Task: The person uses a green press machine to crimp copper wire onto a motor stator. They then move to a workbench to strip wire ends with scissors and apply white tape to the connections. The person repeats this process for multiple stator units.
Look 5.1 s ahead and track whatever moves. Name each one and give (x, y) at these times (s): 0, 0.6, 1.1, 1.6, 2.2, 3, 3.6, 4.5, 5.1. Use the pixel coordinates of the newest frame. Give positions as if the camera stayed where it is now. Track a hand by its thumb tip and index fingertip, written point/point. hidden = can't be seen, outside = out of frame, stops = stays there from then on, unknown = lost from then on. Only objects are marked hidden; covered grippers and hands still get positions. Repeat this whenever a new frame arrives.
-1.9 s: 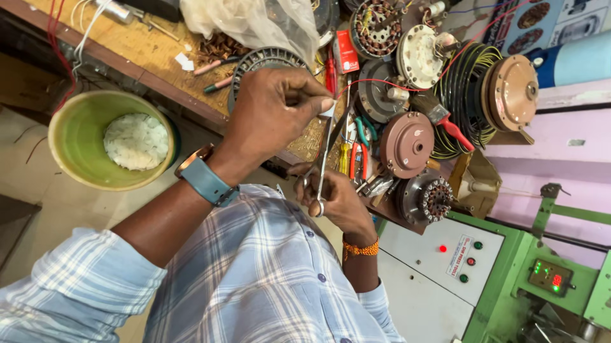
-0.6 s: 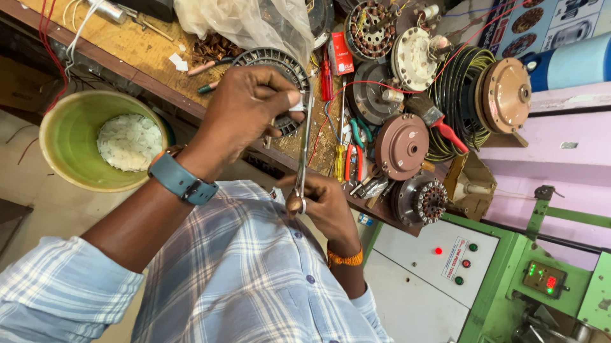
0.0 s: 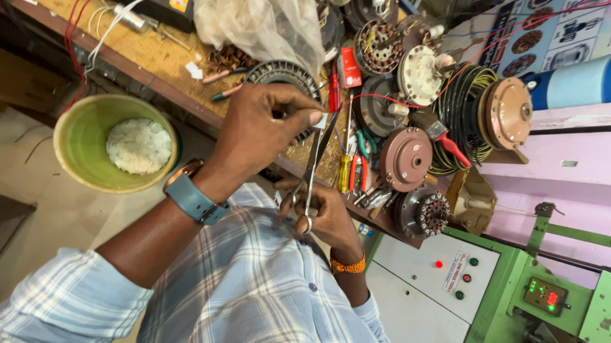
steel scissors: (313, 167) (303, 171) (320, 162) (320, 143) stops
small white insulation paper piece: (320, 120) (304, 133) (281, 125) (298, 169) (310, 166) (312, 171) (310, 174) (325, 177) (319, 207)
left hand: (316, 117)/(317, 112) (304, 125)/(303, 125) (281, 128)/(272, 127) (293, 165)/(290, 162) (308, 166)/(304, 167) (307, 170)/(310, 161) (307, 171)/(304, 166) (319, 180)/(307, 174) (313, 222)/(317, 202)
right hand: (297, 231)/(281, 188) (275, 230)/(275, 208) (303, 174)/(316, 156) (307, 173)/(311, 151) (321, 170)/(322, 168) (321, 172)/(320, 162) (311, 174)/(320, 168) (328, 179)/(331, 172) (329, 205)/(332, 204)

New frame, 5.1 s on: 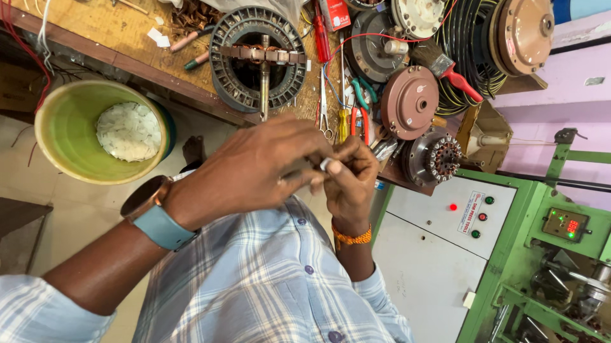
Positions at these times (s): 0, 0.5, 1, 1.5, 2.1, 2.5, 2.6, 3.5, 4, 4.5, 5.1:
small white insulation paper piece: (326, 165) (300, 153) hidden hidden hidden hidden hidden hidden hidden hidden hidden
copper-wound stator with steel shaft: (264, 55) (264, 55) (264, 55) (265, 33) (266, 35) (268, 35) (266, 34) (266, 32) (268, 37) (274, 35) (281, 44)
green-handled screwdriver: hidden hidden hidden (349, 59) (326, 12) (322, 29) (322, 35) (332, 7) (327, 9) (318, 36) (317, 69)
left hand: (322, 180)/(322, 159) (306, 163)/(310, 140) (255, 93)/(256, 27) (271, 51)/(267, 16) (271, 49)/(269, 16) (276, 47)/(277, 16) (279, 43)/(276, 11) (274, 42)/(276, 8) (276, 52)/(280, 18) (277, 50)/(276, 17) (279, 59)/(286, 32)
right hand: (336, 162)/(339, 161) (302, 140)/(305, 142) (301, 47)/(308, 22) (355, 32)/(354, 26) (308, 16)/outside (309, 33)/outside (311, 37)/(338, 2) (318, 13)/outside (315, 9)/outside (302, 35)/(311, 19) (305, 62)/(310, 48)

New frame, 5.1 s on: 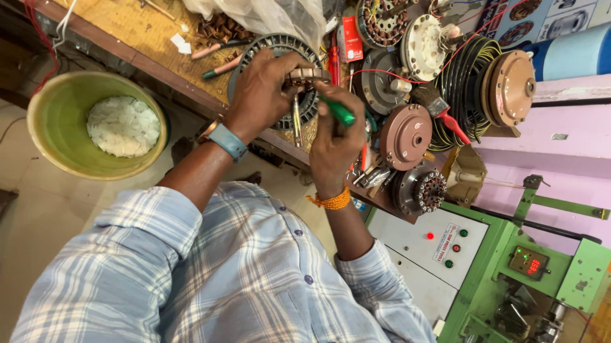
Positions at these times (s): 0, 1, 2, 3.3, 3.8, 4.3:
small white insulation paper piece: hidden hidden (347, 116) (330, 70) (319, 83) (317, 82)
copper-wound stator with steel shaft: (300, 78) (299, 97) (298, 73) stops
left hand: (295, 90)/(306, 69) (292, 101)/(321, 57) (301, 82)/(315, 57) (304, 88)/(307, 62) (311, 87)/(315, 60) (318, 83)/(322, 59)
right hand: (323, 101)/(331, 90) (330, 103)/(341, 98) (332, 86)/(336, 78) (331, 72)/(340, 68) (327, 83)/(329, 82) (330, 84)/(329, 79)

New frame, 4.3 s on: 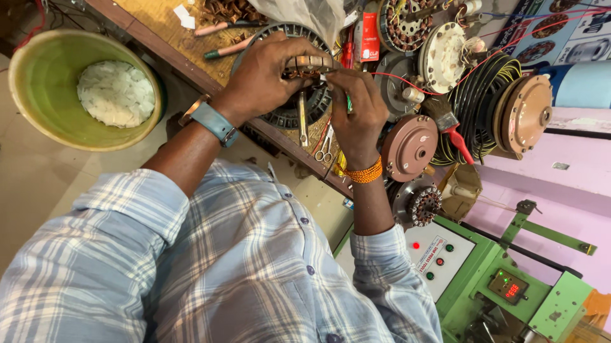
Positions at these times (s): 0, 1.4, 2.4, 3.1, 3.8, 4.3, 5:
small white insulation paper piece: (323, 77) (311, 79) (312, 76) hidden hidden (302, 103) (324, 105)
copper-wound stator with steel shaft: (305, 67) (304, 70) (306, 70) (297, 84) (287, 109) (293, 93) (309, 97)
left hand: (324, 79)/(331, 54) (319, 82)/(331, 60) (304, 83)/(303, 66) (297, 100)/(315, 79) (288, 114)/(300, 90) (297, 108)/(303, 78) (306, 109)/(312, 81)
right hand: (336, 81)/(336, 76) (320, 82)/(321, 77) (321, 92)/(314, 79) (309, 109)/(300, 89) (312, 125)/(302, 93) (311, 108)/(308, 71) (317, 110)/(328, 82)

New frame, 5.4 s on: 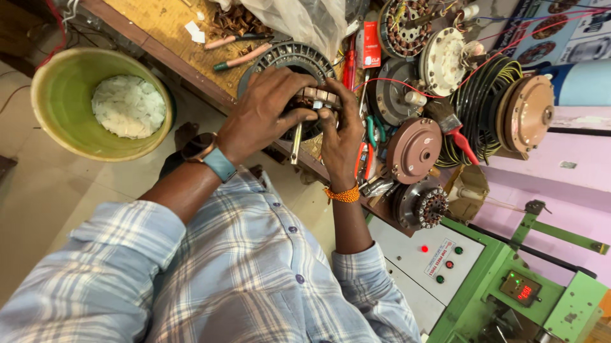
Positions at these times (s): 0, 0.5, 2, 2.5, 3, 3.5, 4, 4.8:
copper-wound stator with steel shaft: (311, 97) (310, 100) (305, 122) (309, 116) (308, 111) (305, 116) (308, 128) (302, 125)
left hand: (315, 117)/(312, 82) (316, 111)/(301, 88) (298, 137)/(301, 112) (309, 125)/(301, 103) (307, 117)/(307, 93) (301, 122)/(304, 99) (305, 147)/(304, 117) (283, 126)/(303, 102)
right hand: (321, 107)/(331, 81) (321, 109)/(327, 89) (315, 137)/(321, 115) (314, 121)/(326, 105) (330, 126)/(324, 101) (327, 131)/(321, 109) (319, 141)/(366, 112) (307, 123)/(317, 101)

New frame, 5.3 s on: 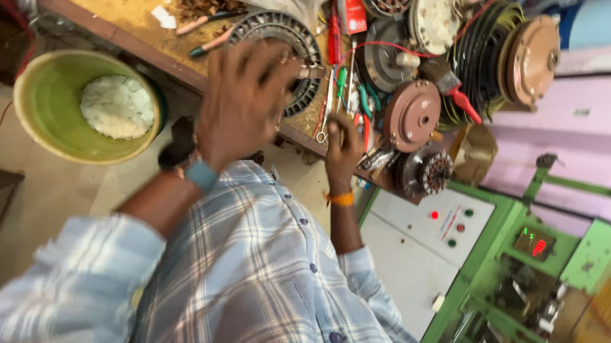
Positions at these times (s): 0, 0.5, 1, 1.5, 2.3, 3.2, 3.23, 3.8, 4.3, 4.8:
curved metal winding arm: hidden hidden hidden (537, 301) (535, 298) (526, 299) (525, 299) (492, 291) (488, 285) (485, 276)
left hand: (287, 99)/(303, 63) (343, 274)/(348, 277) (429, 339)/(432, 340) (519, 322)/(517, 323) (506, 322)/(517, 324) (504, 325)/(516, 327) (503, 325)/(516, 327) (492, 292)/(488, 292) (497, 300)/(494, 302) (486, 275)/(477, 286)
right hand: (330, 113)/(332, 102) (336, 270)/(333, 263) outside outside outside outside outside outside outside outside

